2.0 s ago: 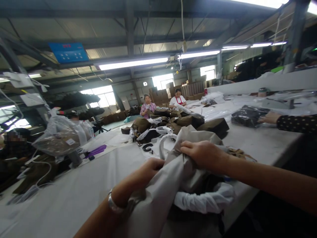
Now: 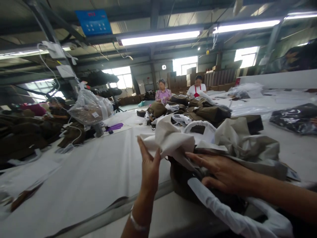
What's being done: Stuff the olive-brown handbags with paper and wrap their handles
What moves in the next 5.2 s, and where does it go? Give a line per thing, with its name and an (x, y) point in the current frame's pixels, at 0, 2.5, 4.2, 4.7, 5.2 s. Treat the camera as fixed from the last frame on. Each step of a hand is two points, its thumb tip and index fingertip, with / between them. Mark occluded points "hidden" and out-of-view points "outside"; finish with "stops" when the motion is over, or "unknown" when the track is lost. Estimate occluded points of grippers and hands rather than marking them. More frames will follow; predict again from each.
olive-brown handbag with white-wrapped handles: (208, 188) (185, 177) (190, 179) (188, 184) (215, 217)
crumpled grey stuffing paper: (218, 145) (199, 152) (209, 158) (202, 142) (252, 186)
left hand: (158, 150)/(138, 139) (181, 187)/(181, 182) (195, 187)/(201, 190) (170, 173)/(172, 173) (223, 198)/(232, 160)
right hand: (199, 182)/(185, 153) (188, 187)/(177, 179) (195, 188)/(184, 192) (188, 161)/(182, 163) (291, 219)/(282, 188)

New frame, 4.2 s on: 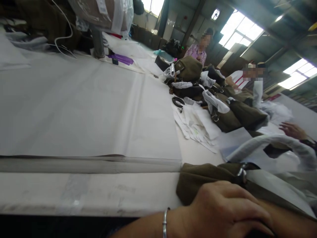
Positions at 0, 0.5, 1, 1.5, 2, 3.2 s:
olive-brown handbag with white-wrapped handles: (228, 188) outside outside outside outside (301, 217)
crumpled grey stuffing paper: (282, 186) outside outside outside outside (276, 200)
left hand: (281, 234)/(267, 229) (225, 179)/(233, 184) unknown
right hand: (217, 192)/(199, 186) outside/(275, 187) outside outside outside outside

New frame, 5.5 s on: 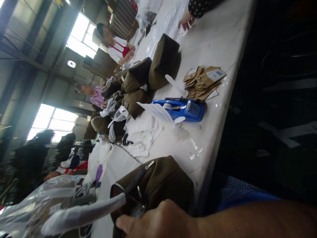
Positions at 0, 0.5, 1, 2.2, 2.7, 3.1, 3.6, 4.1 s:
olive-brown handbag with white-wrapped handles: (154, 192) (145, 213) outside (151, 219) outside outside outside outside
right hand: outside/(118, 227) (151, 196)/(135, 177) (142, 191)/(137, 167) (152, 159)/(164, 157) (150, 183)/(153, 146) outside/(115, 227) outside/(132, 216) outside/(137, 230)

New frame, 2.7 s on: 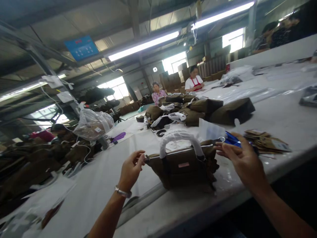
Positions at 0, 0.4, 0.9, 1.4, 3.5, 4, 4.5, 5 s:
olive-brown handbag with white-wrapped handles: (182, 169) (184, 172) (186, 175) (185, 176) hidden hidden (179, 158) (185, 164)
left hand: (147, 156)/(147, 157) (170, 154)/(174, 145) (165, 158)/(169, 170) (171, 156)/(169, 153) unknown
right hand: (220, 146)/(224, 137) (201, 151)/(199, 146) (199, 149)/(196, 153) (203, 149)/(199, 159) (197, 144)/(196, 143) (185, 145)/(186, 143) (187, 141)/(191, 143) (203, 141)/(204, 150)

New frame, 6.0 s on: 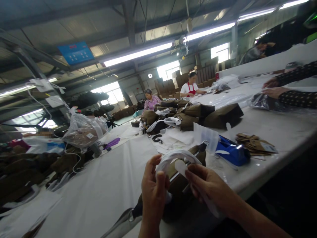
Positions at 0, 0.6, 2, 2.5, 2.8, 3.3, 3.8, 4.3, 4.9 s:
olive-brown handbag with white-wrapped handles: hidden (174, 198) (175, 203) (177, 198) (177, 197) (176, 189) (189, 174) (192, 165) (190, 176)
white paper handle band: (193, 182) (176, 170) (169, 164) (168, 160) (166, 160) (176, 162) (177, 136) (181, 139) (192, 164)
right hand: (184, 172)/(184, 179) (179, 182)/(177, 174) (166, 160)/(173, 172) (169, 159)/(170, 160) (172, 157)/(169, 160) (186, 159)/(181, 148) (184, 139)/(179, 131) (222, 166)/(218, 161) unknown

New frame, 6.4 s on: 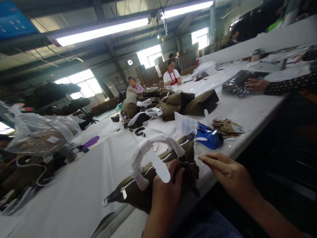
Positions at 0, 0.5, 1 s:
right hand: (210, 162)/(200, 159) (204, 159)/(196, 157) (204, 161)/(194, 159)

